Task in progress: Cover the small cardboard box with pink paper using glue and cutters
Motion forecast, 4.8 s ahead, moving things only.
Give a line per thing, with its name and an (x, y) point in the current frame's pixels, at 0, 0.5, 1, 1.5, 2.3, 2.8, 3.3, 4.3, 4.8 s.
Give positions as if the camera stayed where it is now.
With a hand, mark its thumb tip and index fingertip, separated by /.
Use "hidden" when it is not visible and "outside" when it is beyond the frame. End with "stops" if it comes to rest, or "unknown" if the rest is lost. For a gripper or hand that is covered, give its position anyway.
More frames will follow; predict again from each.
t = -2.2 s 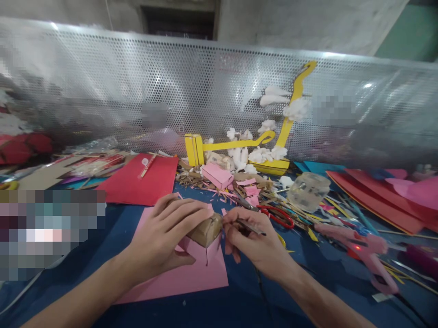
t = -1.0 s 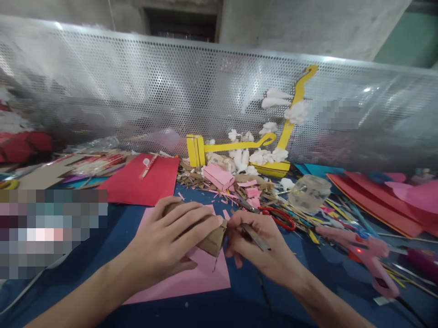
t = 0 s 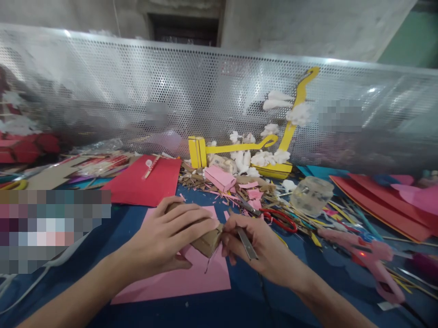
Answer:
small cardboard box partly covered in pink paper: (203, 242) (205, 241) (194, 229) (203, 236) (200, 240) (200, 243) (201, 246) (189, 225) (200, 238)
metal utility knife: (246, 242) (250, 238) (257, 232) (246, 241) (251, 244) (258, 247) (256, 237) (252, 237) (249, 245)
left hand: (195, 248)/(214, 224) (198, 250)/(215, 219) (185, 241)/(200, 203) (195, 245)/(212, 217) (194, 252)/(209, 217) (196, 260)/(209, 218) (196, 268)/(208, 220) (188, 242)/(194, 198) (194, 247)/(210, 215)
right hand: (222, 242)/(229, 243) (230, 243)/(232, 241) (228, 220)/(235, 236) (222, 232)/(225, 239) (223, 235)/(229, 242) (224, 234)/(227, 240) (224, 240)/(226, 241) (227, 221)/(226, 231) (222, 229)/(223, 238)

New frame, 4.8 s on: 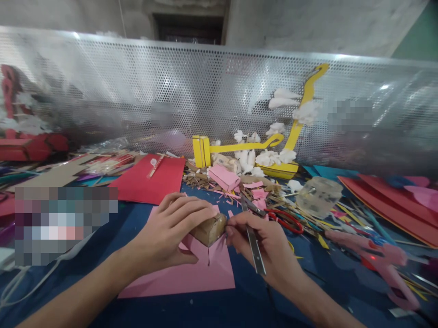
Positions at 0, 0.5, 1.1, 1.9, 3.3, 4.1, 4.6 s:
small cardboard box partly covered in pink paper: (205, 236) (205, 238) (205, 235) (195, 221) (205, 241) (202, 229) (176, 198)
metal utility knife: (254, 244) (260, 235) (251, 237) (256, 237) (253, 242) (264, 242) (241, 199)
left hand: (198, 245)/(215, 214) (198, 248)/(215, 215) (197, 241)/(214, 212) (189, 234)/(202, 200) (199, 253)/(215, 221) (193, 246)/(208, 204) (174, 180)/(182, 179)
right hand: (227, 228)/(228, 237) (238, 222)/(236, 230) (228, 229)/(229, 234) (243, 228)/(241, 236) (232, 233)/(235, 238) (240, 224)/(235, 229) (254, 218)/(228, 206)

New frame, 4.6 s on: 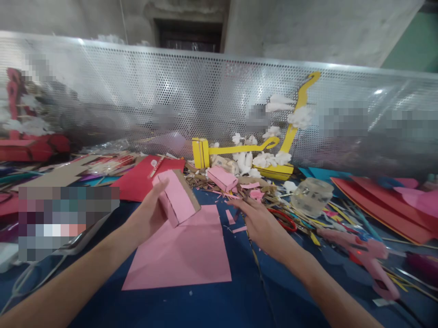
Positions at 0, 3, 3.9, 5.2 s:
small cardboard box partly covered in pink paper: (177, 197) (193, 205) (200, 213) (201, 217)
metal utility knife: (237, 199) (229, 209) stops
pink hot glue gun: (361, 251) hidden (257, 201) (257, 210)
left hand: (175, 180)/(183, 180) (196, 210)/(194, 191) (200, 226)/(202, 197) (200, 228)/(203, 201)

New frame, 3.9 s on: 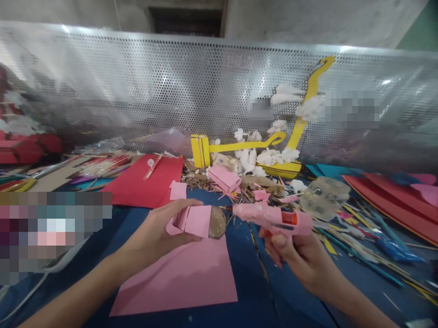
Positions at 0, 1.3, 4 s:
pink hot glue gun: (275, 220) (273, 230) (280, 229)
right hand: (270, 235)/(262, 245) (262, 245)/(257, 251) (270, 238)/(272, 252)

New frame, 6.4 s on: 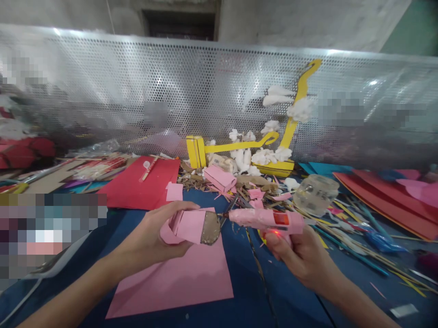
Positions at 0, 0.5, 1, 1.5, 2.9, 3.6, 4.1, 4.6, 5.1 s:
small cardboard box partly covered in pink paper: (194, 227) (195, 228) (196, 229) (196, 230) (189, 219) (173, 196) (151, 183) (134, 174) (138, 177)
pink hot glue gun: (269, 221) (269, 222) (270, 222) (268, 224) (267, 226) (357, 227) (381, 265) stops
left hand: (187, 240)/(197, 209) (185, 241)/(197, 210) (185, 242)/(197, 210) (185, 243)/(198, 212) (190, 232)/(192, 203) (177, 197)/(167, 187) (158, 179)/(145, 171) (146, 175)/(124, 166) (149, 179)/(133, 169)
right hand: (263, 231)/(276, 252) (263, 232)/(280, 256) (263, 232)/(279, 256) (260, 235)/(270, 254) (261, 237)/(269, 258) (349, 230)/(345, 252) (380, 275)/(379, 275) (311, 299)/(299, 293) (172, 205)/(170, 195)

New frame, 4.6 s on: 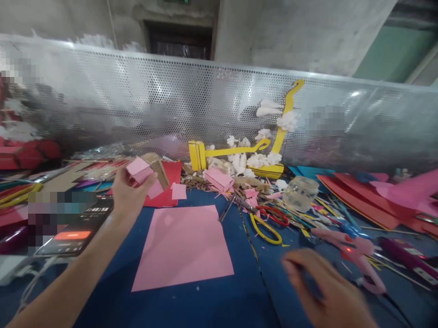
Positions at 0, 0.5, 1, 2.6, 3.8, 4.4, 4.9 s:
small cardboard box partly covered in pink paper: (149, 174) (151, 177) (185, 195) (196, 214) (185, 199) (189, 206) (196, 213)
metal utility knife: (227, 210) (227, 210) (227, 210) (227, 210) (227, 210) (243, 197) (228, 213)
small pink paper square: (179, 191) (176, 192) (219, 186) (220, 196) (198, 181) (209, 194) (216, 202)
left hand: (159, 175)/(140, 167) (161, 178)/(147, 170) (188, 202)/(183, 181) (193, 221)/(203, 200) (183, 200)/(178, 178) (190, 212)/(191, 187) (193, 219)/(200, 197)
right hand: (292, 266)/(284, 264) (176, 203)/(175, 194) (233, 183)/(229, 179) (240, 221)/(233, 215) unknown

